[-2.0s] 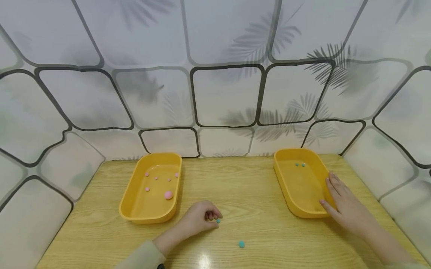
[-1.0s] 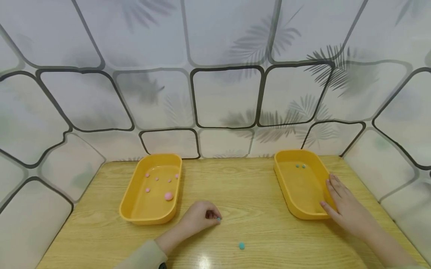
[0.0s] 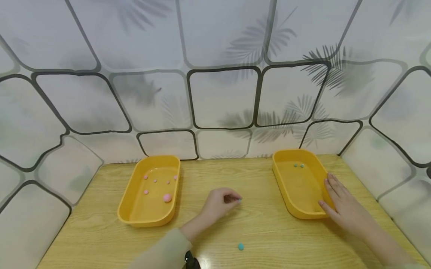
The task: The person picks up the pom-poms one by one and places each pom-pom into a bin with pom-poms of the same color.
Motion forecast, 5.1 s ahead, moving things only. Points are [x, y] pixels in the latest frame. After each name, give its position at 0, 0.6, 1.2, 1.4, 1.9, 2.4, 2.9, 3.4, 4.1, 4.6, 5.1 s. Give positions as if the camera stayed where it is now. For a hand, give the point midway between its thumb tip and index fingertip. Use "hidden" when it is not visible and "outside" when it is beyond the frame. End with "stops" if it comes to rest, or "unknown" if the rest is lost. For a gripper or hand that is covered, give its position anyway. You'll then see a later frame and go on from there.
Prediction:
small teal pom-pom: [240, 201] [254, 194] [268, 183] [272, 179] [284, 175] [290, 176] hidden hidden [298, 194] stops
left hand: [241, 201] [256, 193] [269, 183] [273, 179] [285, 175] [291, 175] [293, 175] [293, 174] [291, 174] [288, 178] [276, 182]

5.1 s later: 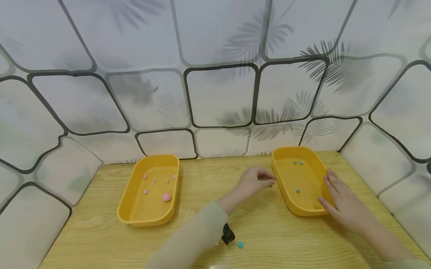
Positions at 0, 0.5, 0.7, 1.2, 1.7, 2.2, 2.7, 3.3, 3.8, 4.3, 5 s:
larger teal pom-pom: [241, 245] [241, 245] [241, 245] [241, 245] [241, 245] [241, 245] [241, 245] [241, 245] [241, 244] [242, 239] [255, 221]
left hand: [275, 180] [256, 191] [251, 199] [248, 213] [243, 225] [239, 236] [241, 243] [242, 247] [242, 245] [244, 239] [257, 222]

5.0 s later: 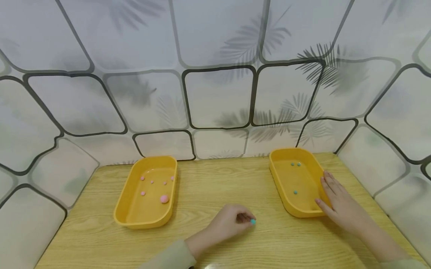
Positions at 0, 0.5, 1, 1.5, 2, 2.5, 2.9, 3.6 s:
larger teal pom-pom: [253, 222] [269, 207] [282, 187] [293, 175] [291, 170] [291, 171] hidden hidden
left hand: [254, 223] [270, 208] [284, 188] [294, 175] [292, 171] [292, 171] [290, 170] [286, 175]

